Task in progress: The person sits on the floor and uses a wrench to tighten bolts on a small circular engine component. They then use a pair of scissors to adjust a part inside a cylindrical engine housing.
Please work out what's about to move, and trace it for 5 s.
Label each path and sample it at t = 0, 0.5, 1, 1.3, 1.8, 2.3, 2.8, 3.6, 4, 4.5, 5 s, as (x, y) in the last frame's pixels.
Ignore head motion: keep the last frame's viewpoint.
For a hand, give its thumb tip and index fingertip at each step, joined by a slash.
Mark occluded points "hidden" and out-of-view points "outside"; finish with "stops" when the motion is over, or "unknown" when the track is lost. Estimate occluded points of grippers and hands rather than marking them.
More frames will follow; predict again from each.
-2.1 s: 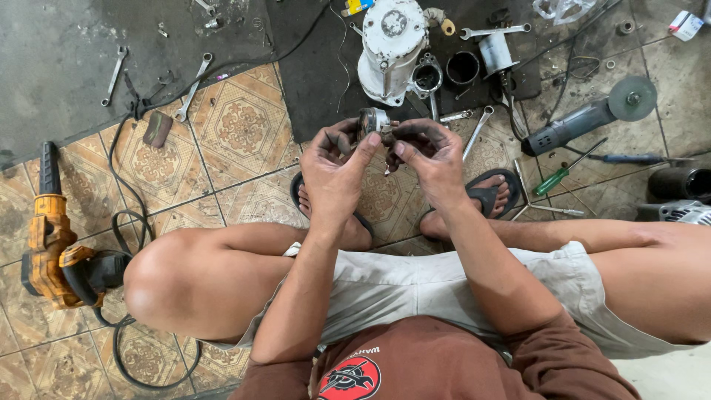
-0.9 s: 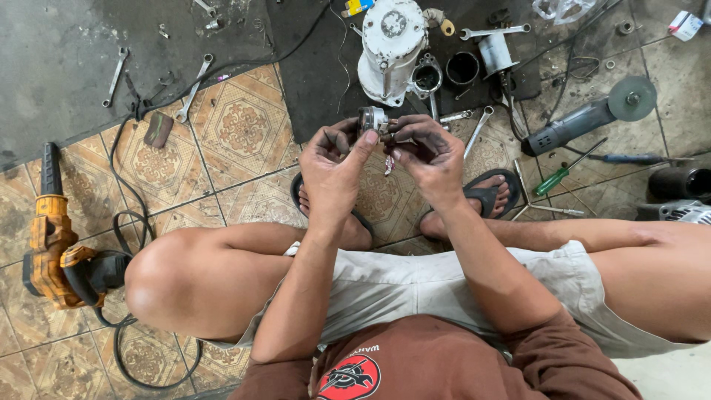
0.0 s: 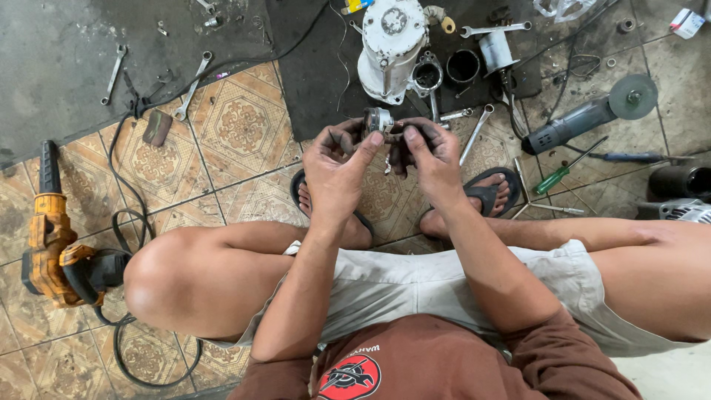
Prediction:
left hand: (376, 136)/(357, 152) (373, 135)/(351, 153) (375, 138)/(355, 151) (378, 144)/(356, 135) (375, 139)/(358, 121) (377, 139)/(361, 120) (376, 140)/(362, 119) (376, 141)/(362, 120) (376, 141)/(362, 120) (377, 140)/(362, 121) (381, 143)/(368, 122)
right hand: (405, 133)/(395, 130) (398, 143)/(393, 134) (393, 149)/(392, 134) (398, 141)/(392, 149) (399, 146)/(394, 136) (401, 143)/(395, 146) (404, 144)/(397, 144) (400, 145)/(392, 139) (405, 145)/(396, 142) (404, 141)/(392, 142) (400, 131)/(391, 150)

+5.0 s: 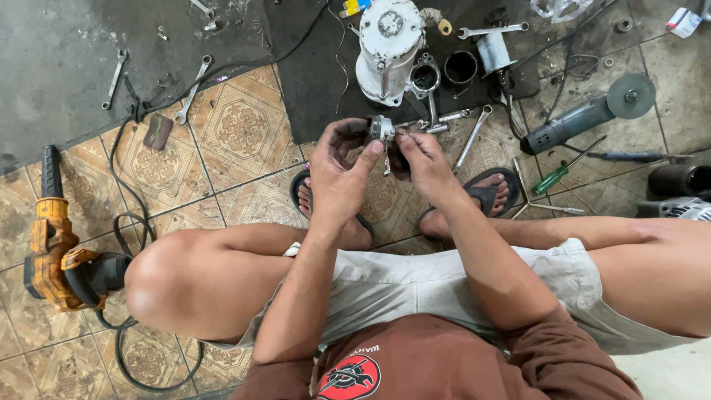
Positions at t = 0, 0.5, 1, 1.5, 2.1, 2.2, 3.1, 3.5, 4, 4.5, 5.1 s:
small circular engine component: (380, 129) (373, 126) (375, 127) (378, 136) (390, 146) (390, 146) (377, 139) (384, 143) (380, 141) (378, 139) (362, 147)
left hand: (380, 144)/(366, 124) (372, 141)/(358, 124) (373, 141)/(360, 124) (387, 155)/(353, 113) (408, 174)/(380, 119) (409, 172)/(378, 121) (394, 160)/(373, 115) (405, 169)/(382, 122) (401, 165)/(376, 118) (399, 160)/(372, 115) (390, 154)/(361, 129)
right hand: (398, 133)/(390, 151) (391, 141)/(381, 144) (391, 144)/(382, 143) (391, 153)/(386, 140) (393, 160)/(388, 155) (390, 164)/(387, 152) (401, 157)/(382, 139) (403, 145)/(385, 155) (398, 159)/(380, 143) (403, 146)/(383, 152) (406, 133)/(397, 140)

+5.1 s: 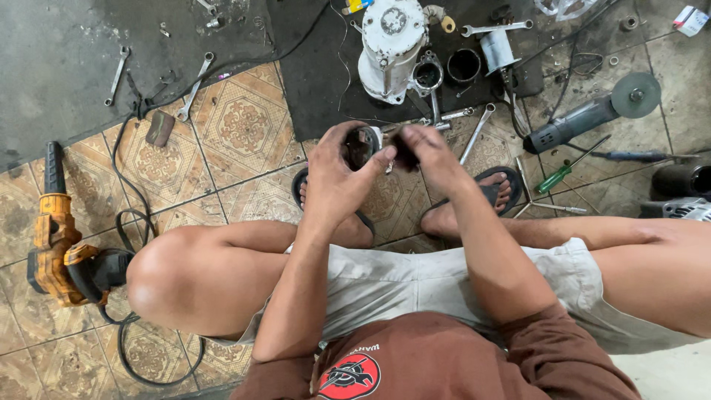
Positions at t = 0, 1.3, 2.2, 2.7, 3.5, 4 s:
small circular engine component: (364, 146) (372, 129) (366, 139) (378, 147) (374, 146) (370, 145)
long offset ring wrench: (473, 138) (456, 119) (420, 173) (408, 167) (400, 169) (405, 219)
left hand: (392, 152)/(363, 127) (381, 132)/(376, 121) (381, 131)/(377, 139) (389, 132)/(380, 144) (385, 134)/(375, 147) (384, 139)/(363, 134)
right hand: (408, 131)/(399, 138) (454, 131)/(447, 121) (418, 163)/(412, 168) (408, 171)/(403, 156) (395, 179)/(396, 156) (403, 172)/(400, 196)

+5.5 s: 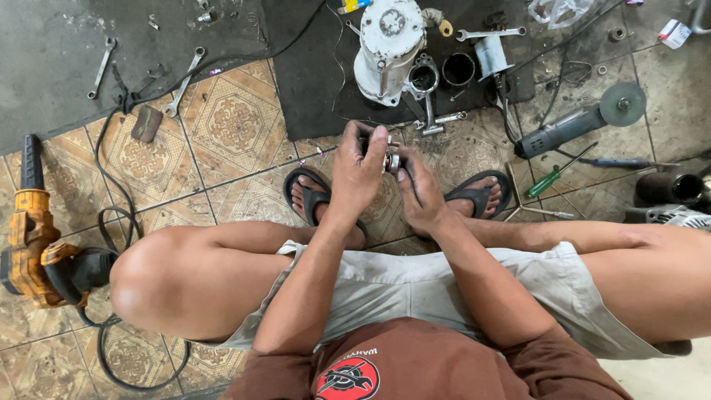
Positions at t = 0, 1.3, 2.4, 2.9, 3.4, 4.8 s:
small circular engine component: (375, 148) (382, 149) (382, 145) (388, 147) (387, 148) (393, 151)
long offset ring wrench: (400, 169) (401, 171) (424, 195) (421, 197) (417, 195) (423, 197)
left hand: (382, 130)/(376, 140) (383, 131)/(380, 144) (392, 138)/(381, 137) (402, 146)/(387, 138) (403, 147)/(386, 137) (405, 149)/(393, 137)
right hand: (398, 171)/(396, 153) (400, 171)/(398, 157) (397, 180)/(405, 158) (401, 180)/(399, 169) stops

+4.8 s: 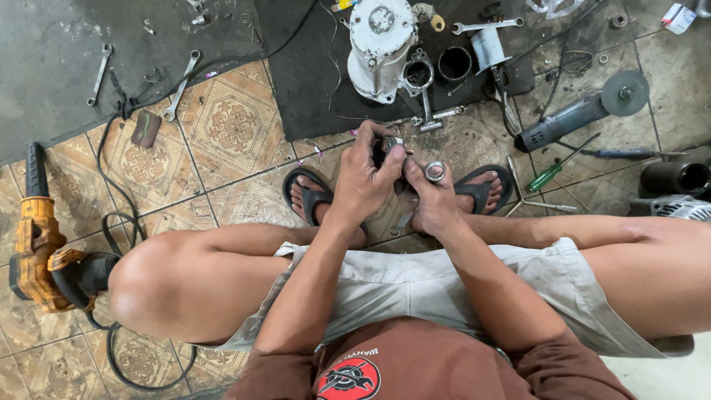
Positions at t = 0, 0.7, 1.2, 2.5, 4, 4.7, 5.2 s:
small circular engine component: (389, 149) (389, 146) (390, 146) (392, 147) (392, 147) (389, 155) (392, 165)
long offset ring wrench: (421, 194) (431, 190) (428, 192) (426, 193) (426, 193) (436, 194) (429, 195)
left hand: (400, 147)/(388, 135) (401, 140)/(389, 137) (401, 141)/(390, 136) (404, 145)/(390, 136) (398, 143)/(390, 138) (372, 129)/(393, 152) (380, 134)/(395, 170)
right hand: (407, 163)/(398, 169) (411, 167)/(409, 160) (410, 171)/(406, 169) (411, 173)/(408, 160) (405, 174)/(403, 161) (401, 179)/(414, 159) (392, 187)/(396, 161)

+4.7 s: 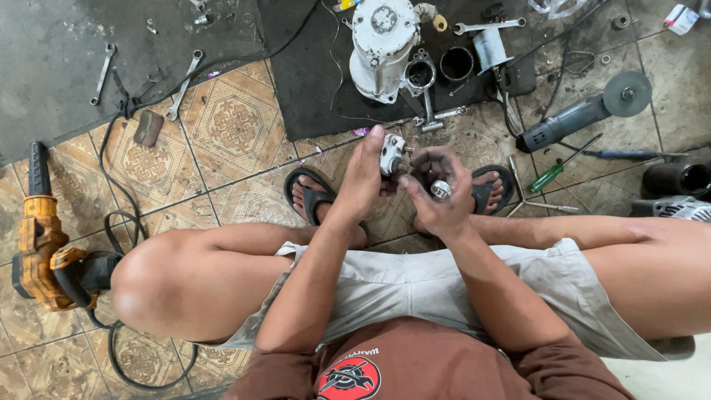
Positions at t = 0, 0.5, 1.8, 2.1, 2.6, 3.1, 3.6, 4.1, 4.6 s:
small circular engine component: (391, 154) (394, 165) (394, 159) (394, 158) (394, 155) (389, 151) (384, 149) (388, 152) (378, 149)
long offset ring wrench: (438, 193) (430, 194) (431, 197) (432, 200) (431, 201) (430, 191) (412, 171) (402, 172) (396, 165)
left hand: (374, 128)/(395, 151) (382, 133)/(397, 170) (377, 135)/(395, 157) (379, 134)/(392, 153) (379, 140)/(386, 142) (382, 141)/(384, 132) (370, 135)/(389, 136) (377, 131)/(384, 144) (362, 128)/(373, 142)
right hand: (403, 179)/(415, 159) (394, 186)/(398, 161) (394, 184)/(401, 160) (397, 184)/(403, 161) (398, 182)/(407, 163) (399, 178)/(406, 178) (409, 182)/(411, 148) (400, 183)/(413, 143) (393, 172)/(394, 159)

